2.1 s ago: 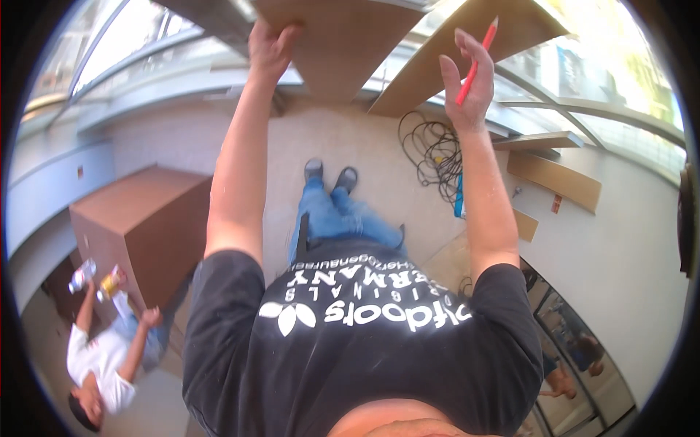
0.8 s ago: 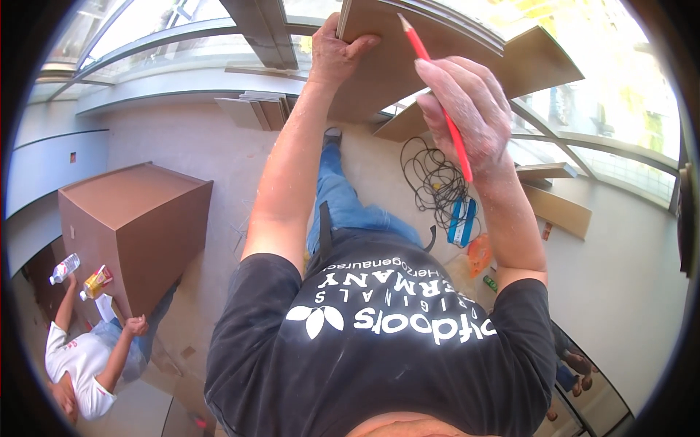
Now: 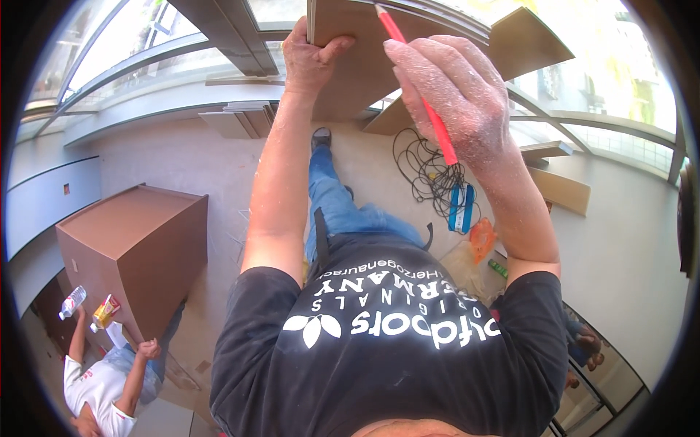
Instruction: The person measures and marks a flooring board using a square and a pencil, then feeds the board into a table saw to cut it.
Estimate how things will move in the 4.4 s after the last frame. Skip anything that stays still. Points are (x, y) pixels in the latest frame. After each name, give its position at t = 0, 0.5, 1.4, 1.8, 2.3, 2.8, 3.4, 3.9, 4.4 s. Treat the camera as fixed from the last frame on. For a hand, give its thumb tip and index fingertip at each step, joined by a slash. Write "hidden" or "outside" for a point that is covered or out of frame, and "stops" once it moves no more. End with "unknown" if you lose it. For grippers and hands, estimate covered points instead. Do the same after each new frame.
red pencil: (418, 85) (505, 74) (529, 81) (598, 142) (588, 144) (581, 146) (575, 147) (543, 124) (499, 99)
stack of brown flooring boards: (366, 60) (375, 52) (371, 47) (383, 68) (366, 75) (366, 71) (362, 63) (367, 67) (358, 63)
brown flooring board: hidden hidden (408, 77) (492, 90) (491, 96) (490, 101) (490, 105) (476, 77) (452, 88)
left hand: (357, 38)/(333, 26) (354, 39)/(331, 26) (341, 45)/(320, 28) (342, 49)/(325, 35) (333, 60)/(319, 44) (327, 61)/(316, 46) (326, 49)/(309, 30) (325, 53)/(311, 35) (315, 46)/(307, 38)
right hand: (416, 79)/(407, 51) (476, 65)/(480, 46) (512, 71)/(518, 67) (608, 107)/(596, 90) unknown

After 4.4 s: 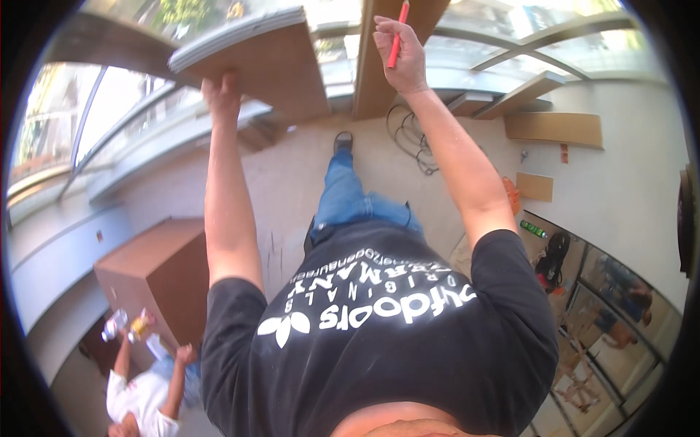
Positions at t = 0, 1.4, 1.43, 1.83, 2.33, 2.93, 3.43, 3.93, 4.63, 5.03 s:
red pencil: (398, 35) (321, 59) (322, 59) (313, 59) (303, 38) (299, 33) (301, 54) (258, 61) (242, 76) (248, 83)
stack of brown flooring boards: (268, 66) (267, 53) (268, 52) (259, 57) (250, 56) (247, 52) (248, 54) (263, 55) (260, 58) (262, 62)
left hand: (224, 70)/(221, 65) (230, 58)/(231, 53) (229, 58)/(231, 53) (226, 62)/(227, 56) (205, 56)/(203, 51) (200, 48)/(201, 45) (219, 54)/(216, 49) (243, 45)/(226, 41) (245, 58)/(226, 51) (249, 62)/(226, 53)
right hand: (371, 35)/(380, 22) (301, 61)/(309, 36) (301, 61)/(309, 37) (298, 62)/(300, 40) (295, 48)/(295, 48) (288, 54)/(291, 41) (300, 67)/(298, 48) (249, 70)/(247, 52) (238, 76)/(224, 66) (246, 81)/(232, 73)

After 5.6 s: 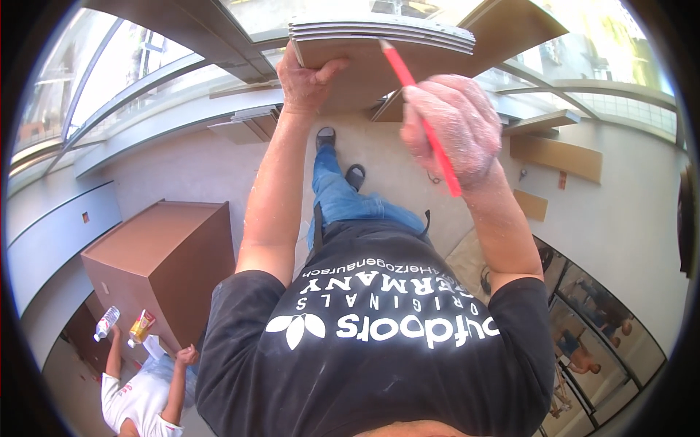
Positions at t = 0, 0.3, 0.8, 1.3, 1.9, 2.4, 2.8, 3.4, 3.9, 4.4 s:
red pencil: (421, 116) (516, 106) (486, 80) (531, 66) (572, 113) (571, 108) (570, 106) (570, 103) (556, 80) (561, 83)
stack of brown flooring boards: (370, 66) (373, 66) (364, 64) (360, 58) (339, 70) (351, 78) (353, 74) (333, 73) (335, 70) (322, 70)
brown flooring board: hidden hidden hidden (527, 61) (545, 52) (553, 78) (556, 90) (559, 105) (539, 101) (527, 76)
left hand: (355, 59)/(320, 37) (346, 55)/(322, 43) (333, 61)/(315, 45) (324, 56)/(313, 42) (305, 73)/(297, 46) (319, 77)/(314, 61) (313, 78)/(308, 60) (290, 60)/(280, 37) (277, 54)/(266, 30) (256, 75)/(255, 61)
right hand: (411, 104)/(412, 95) (474, 90)/(482, 80) (457, 82)/(464, 77) (488, 59)/(513, 55) (563, 76)/(568, 60) unknown

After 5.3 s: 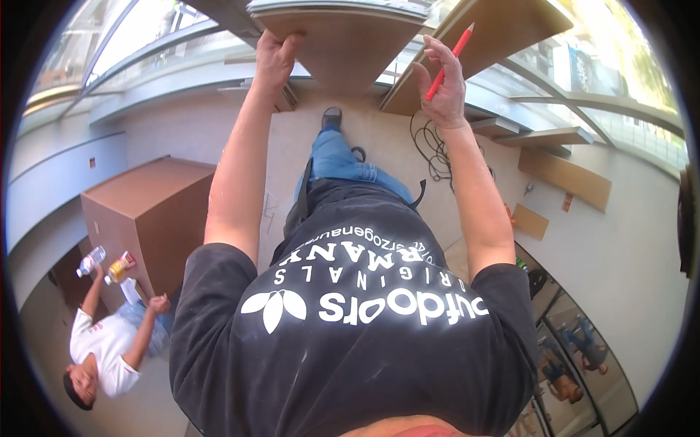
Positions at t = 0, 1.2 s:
red pencil: (450, 62) (366, 58)
stack of brown flooring boards: (341, 46) (353, 35)
left hand: (300, 35)/(299, 27) (318, 19)/(313, 10)
right hand: (416, 64)/(432, 45) (355, 69)/(348, 39)

